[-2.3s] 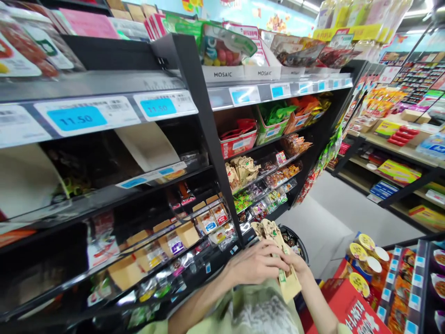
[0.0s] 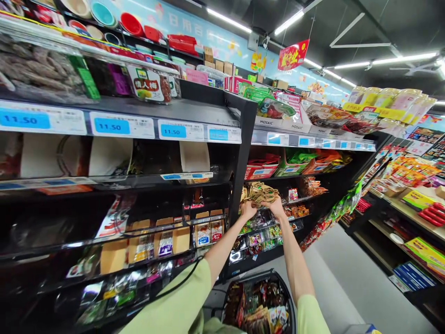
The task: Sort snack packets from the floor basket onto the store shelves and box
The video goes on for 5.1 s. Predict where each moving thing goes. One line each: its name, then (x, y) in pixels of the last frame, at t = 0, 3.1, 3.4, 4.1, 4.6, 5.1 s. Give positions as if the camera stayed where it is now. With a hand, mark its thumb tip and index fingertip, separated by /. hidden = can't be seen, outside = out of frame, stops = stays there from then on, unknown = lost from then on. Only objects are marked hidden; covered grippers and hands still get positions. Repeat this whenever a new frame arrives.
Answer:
bunch of beige snack packets with green marks: (263, 195) (242, 195) (244, 195) (253, 192) (250, 191) (254, 194)
left hand: (255, 208)/(258, 206) (242, 211)/(241, 206) (248, 214)/(247, 211) (248, 212)/(249, 210) (247, 212)/(249, 209) (252, 207)/(250, 199)
right hand: (261, 203)/(265, 196) (249, 210)/(246, 209) (250, 209)/(250, 213) (256, 202)/(253, 191) (248, 195)/(246, 184) (255, 207)/(253, 206)

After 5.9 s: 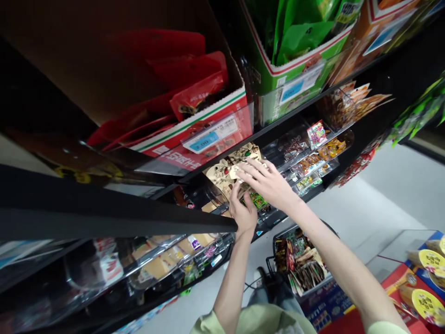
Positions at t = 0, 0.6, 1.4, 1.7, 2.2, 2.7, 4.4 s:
bunch of beige snack packets with green marks: (243, 162) (248, 166) (253, 184) hidden hidden hidden hidden
left hand: (247, 191)/(236, 179) (254, 192)/(232, 178) (269, 225)/(247, 206) (279, 250)/(269, 234) (296, 288)/(303, 283) (284, 292)/(288, 288) (288, 283)/(292, 282)
right hand: (252, 184)/(232, 171) (261, 189)/(259, 159) (364, 234)/(371, 226) (338, 303)/(339, 303) (317, 255)/(315, 252) (327, 264)/(324, 261) unknown

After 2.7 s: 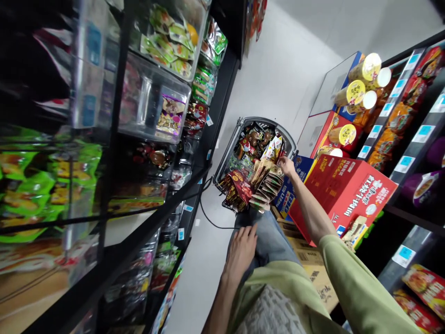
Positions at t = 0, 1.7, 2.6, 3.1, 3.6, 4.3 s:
bunch of beige snack packets with red marks: (264, 169) hidden (240, 189) (241, 189) (238, 189) (247, 185)
left hand: (255, 236)/(257, 225) (255, 221)/(258, 214) (242, 193)/(234, 183) (242, 193)/(239, 186) (236, 190)/(235, 183) (232, 192)/(236, 186)

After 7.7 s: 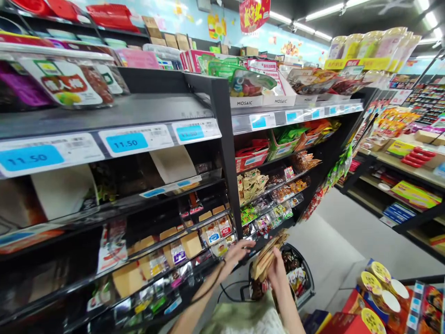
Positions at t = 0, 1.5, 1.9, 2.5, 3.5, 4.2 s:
bunch of beige snack packets with red marks: (268, 256) (260, 192) (254, 190) (245, 187) (239, 187) (240, 187)
right hand: (273, 246)/(268, 243) (258, 203)/(265, 193) (249, 195)/(263, 184) (234, 195)/(253, 184) (239, 200)/(241, 188) (245, 199)/(243, 189)

